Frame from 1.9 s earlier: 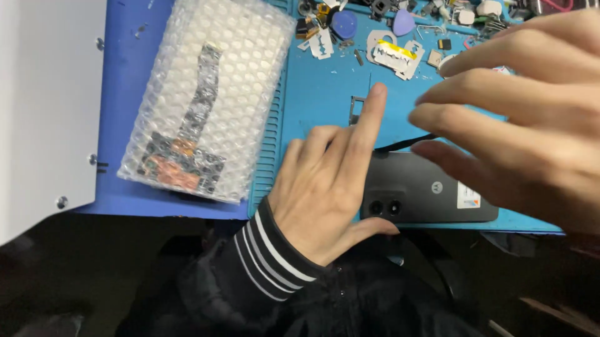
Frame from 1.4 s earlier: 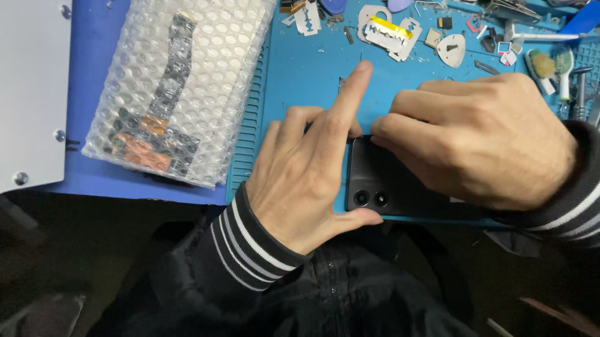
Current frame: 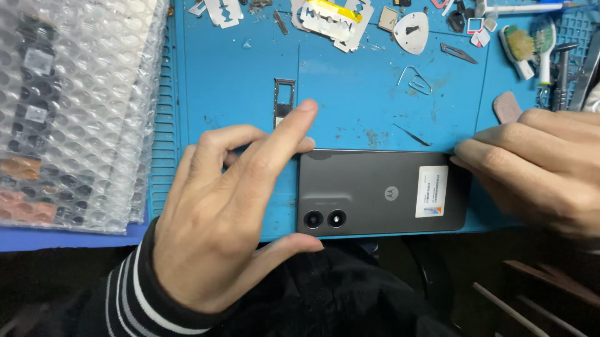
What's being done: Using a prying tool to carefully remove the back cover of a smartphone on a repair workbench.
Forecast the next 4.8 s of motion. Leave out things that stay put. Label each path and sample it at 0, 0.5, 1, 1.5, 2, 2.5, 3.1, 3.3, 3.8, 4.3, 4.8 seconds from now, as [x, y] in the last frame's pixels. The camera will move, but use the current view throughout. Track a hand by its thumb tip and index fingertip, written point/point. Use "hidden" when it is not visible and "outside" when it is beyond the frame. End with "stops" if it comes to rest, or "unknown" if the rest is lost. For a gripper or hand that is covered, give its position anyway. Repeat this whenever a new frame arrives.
left hand: [334, 243]/[298, 114] [318, 243]/[298, 138] [305, 242]/[268, 124] [310, 249]/[283, 127] [321, 251]/[302, 137] [318, 252]/[295, 135] [315, 245]/[288, 134] [313, 251]/[296, 138] [332, 248]/[297, 145] [320, 253]/[299, 149] [318, 251]/[293, 150]
right hand: [479, 158]/[465, 153] [416, 153]/[402, 137] [313, 148]/[301, 136] [352, 155]/[350, 136] [469, 142]/[452, 138] [384, 156]/[372, 135] [336, 151]/[329, 135] [390, 154]/[380, 138] [495, 155]/[467, 149] [376, 163]/[366, 139] [358, 157]/[344, 140]

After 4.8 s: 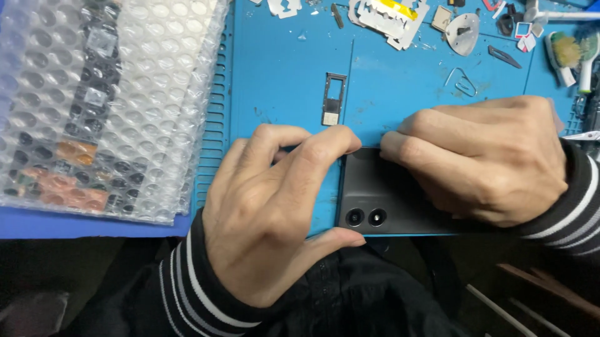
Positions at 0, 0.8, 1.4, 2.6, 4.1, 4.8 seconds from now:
left hand: [359, 249]/[356, 144] [379, 247]/[352, 142] [371, 252]/[351, 143] stops
right hand: [407, 158]/[393, 141] [533, 165]/[503, 161] [398, 154]/[395, 151] [534, 182]/[505, 169] [496, 182]/[478, 169] [503, 178]/[488, 171]

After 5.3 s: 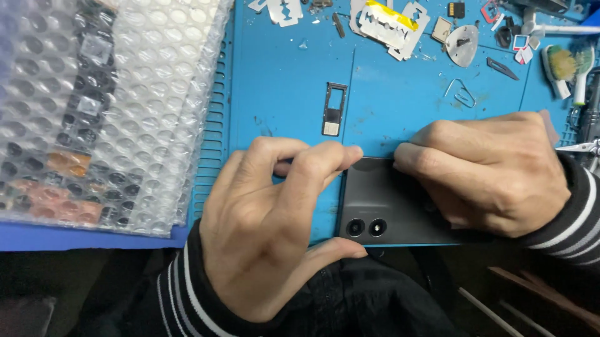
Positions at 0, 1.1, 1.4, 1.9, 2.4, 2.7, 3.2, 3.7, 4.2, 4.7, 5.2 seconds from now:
thin flat black prying tool: hidden hidden hidden hidden hidden hidden hidden hidden [560, 215] [551, 195] hidden
left hand: [365, 262]/[351, 151] [367, 255]/[339, 163] [370, 253]/[337, 162] [362, 259]/[341, 131] [352, 261]/[337, 133] [357, 265]/[350, 122] [380, 255]/[360, 152] [381, 252]/[382, 161] stops
right hand: [424, 171]/[404, 158] [514, 189]/[492, 176] [504, 187]/[481, 173] [402, 171]/[385, 153] [372, 157]/[350, 147] [403, 169]/[386, 156] [504, 187]/[492, 174] [541, 192]/[522, 183] [531, 192]/[529, 182] [569, 189]/[539, 178] [550, 198]/[529, 180]

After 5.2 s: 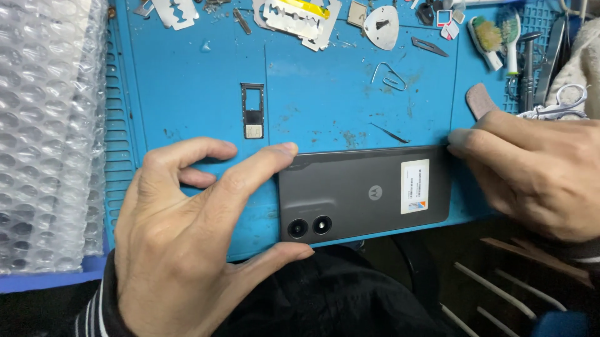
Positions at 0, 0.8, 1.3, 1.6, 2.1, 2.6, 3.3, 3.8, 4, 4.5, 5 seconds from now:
left hand: [311, 243]/[284, 151] [316, 242]/[288, 149] [313, 244]/[290, 152] [312, 246]/[288, 152] [253, 196]/[289, 162] [264, 165]/[286, 141] [266, 170]/[283, 143] [276, 183]/[285, 143] [267, 184]/[275, 143] [295, 279]/[266, 176] [303, 285]/[231, 143]
right hand: [481, 152]/[458, 139] [481, 161]/[452, 145] [477, 158]/[457, 145] [475, 159]/[460, 145] [493, 168]/[485, 143] [481, 146]/[467, 126] [448, 159]/[441, 138] [409, 178]/[398, 148] [411, 174]/[398, 140] [358, 175]/[329, 166] [303, 177]/[281, 174]

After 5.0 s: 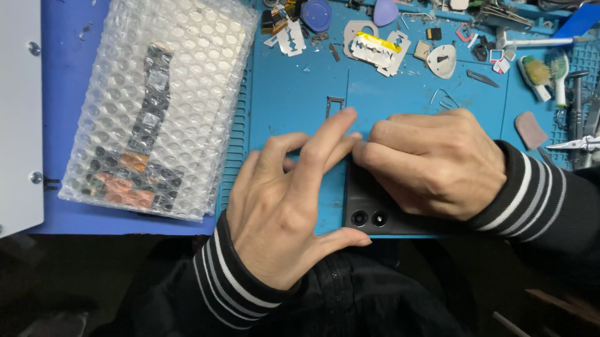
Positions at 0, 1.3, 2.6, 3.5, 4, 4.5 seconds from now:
thin flat black prying tool: hidden hidden [533, 185] [498, 262] [486, 229] [479, 216]
left hand: [361, 245]/[346, 119] [370, 238]/[358, 118] [476, 263]/[470, 207] [456, 262]/[466, 244] [457, 260]/[452, 265] [474, 260]/[481, 244]
right hand: [378, 159]/[363, 152] [498, 168]/[479, 157] outside/[583, 138] [455, 278]/[445, 226] outside [474, 221]/[462, 204]

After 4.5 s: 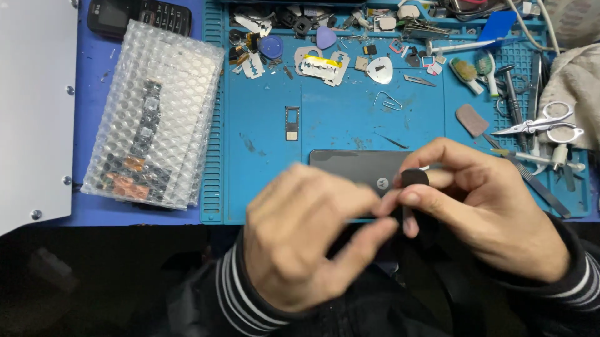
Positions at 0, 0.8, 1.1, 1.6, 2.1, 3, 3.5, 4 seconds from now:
thin flat black prying tool: [415, 192] [395, 215] [393, 208] hidden hidden hidden hidden [417, 181]
left hand: [388, 217]/[381, 199] [383, 206]/[376, 207] [388, 199]/[381, 199] [373, 252]/[348, 143] [343, 244]/[320, 162] [335, 240]/[311, 162] stops
right hand: [412, 196]/[402, 184] [409, 214]/[404, 204] [405, 210]/[396, 198] [436, 174]/[430, 159] [415, 162]/[412, 153] [401, 219]/[395, 173] [407, 178]/[398, 166] [389, 177]/[384, 167]

